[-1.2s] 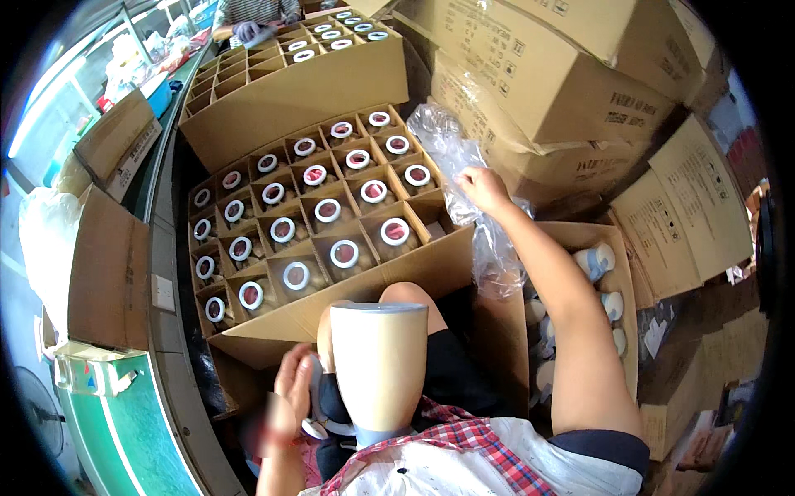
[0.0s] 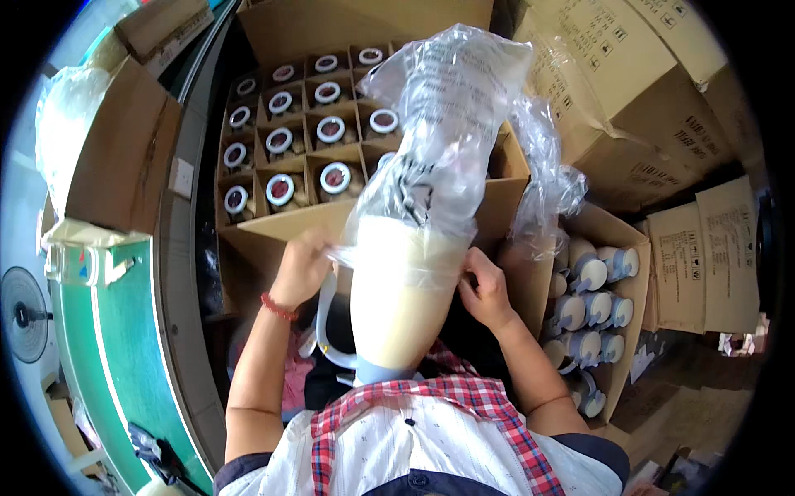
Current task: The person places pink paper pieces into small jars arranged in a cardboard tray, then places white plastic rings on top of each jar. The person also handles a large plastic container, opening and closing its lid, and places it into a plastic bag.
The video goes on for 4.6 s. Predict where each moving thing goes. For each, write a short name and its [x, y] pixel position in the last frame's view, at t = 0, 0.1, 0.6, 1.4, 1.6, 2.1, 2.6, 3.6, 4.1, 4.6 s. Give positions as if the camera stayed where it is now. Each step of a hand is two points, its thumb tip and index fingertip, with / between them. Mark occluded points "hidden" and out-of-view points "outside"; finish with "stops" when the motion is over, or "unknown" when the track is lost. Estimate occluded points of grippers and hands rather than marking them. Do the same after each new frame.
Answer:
cream plastic jug with blue-grey trim: [400, 298] [400, 298] [398, 292] [129, 373] [63, 380] [60, 372] [62, 351] stops
clear printed plastic bag: [432, 143] [428, 158] [410, 252] [132, 362] [68, 376] [64, 365] [65, 347] stops
cream plastic jug with blue-grey trim: hidden hidden hidden hidden hidden [611, 353] [355, 321] [402, 289] [413, 284] [414, 291]
round blue-grey plastic lid: hidden hidden hidden hidden hidden hidden [339, 246] [393, 230] [415, 219] [420, 229]
left hand: [323, 253]/[333, 250] [328, 262]/[334, 256] [321, 368]/[324, 361] [143, 391]/[123, 368] [79, 403]/[73, 396] [59, 343]/[63, 359] [300, 282]/[302, 243] [339, 196]/[378, 209] [421, 250]/[433, 198] [424, 262]/[408, 202]
right hand: [465, 276]/[460, 264] [461, 289]/[457, 279] [461, 383]/[462, 383] [545, 363]/[550, 348] [451, 316]/[452, 298] [432, 294]/[429, 271] [424, 271]/[421, 241] [430, 224]/[430, 233] [401, 164]/[381, 173] [415, 180]/[388, 196]

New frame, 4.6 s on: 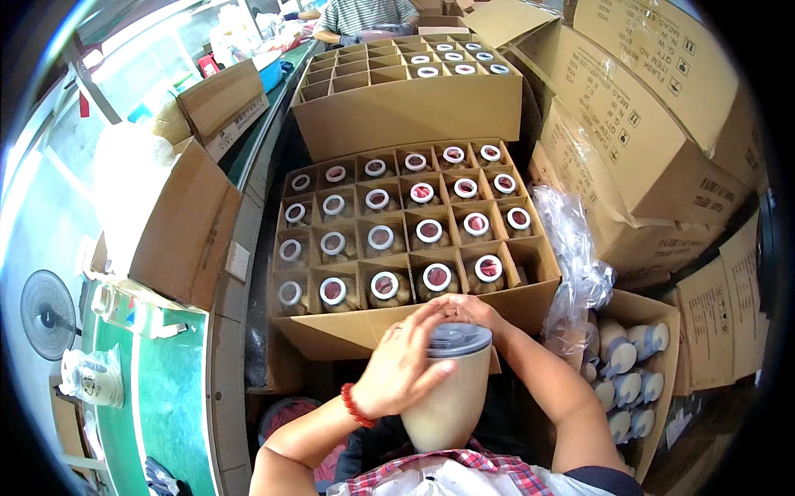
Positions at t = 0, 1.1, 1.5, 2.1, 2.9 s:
round blue-grey plastic lid: [452, 339] [337, 254] [354, 265] [336, 266] [368, 265]
glass jar with white ring: [487, 273] [479, 274] [480, 268] [404, 289] [441, 343]
left hand: [453, 369]/[441, 319] [311, 264]/[328, 257] [375, 277]/[390, 288] [371, 264]/[410, 258] [352, 293]/[364, 287]
right hand: [449, 293]/[425, 307] [483, 282]/[485, 270] [488, 278]/[488, 267] [450, 303]/[431, 284] [444, 360]/[427, 343]

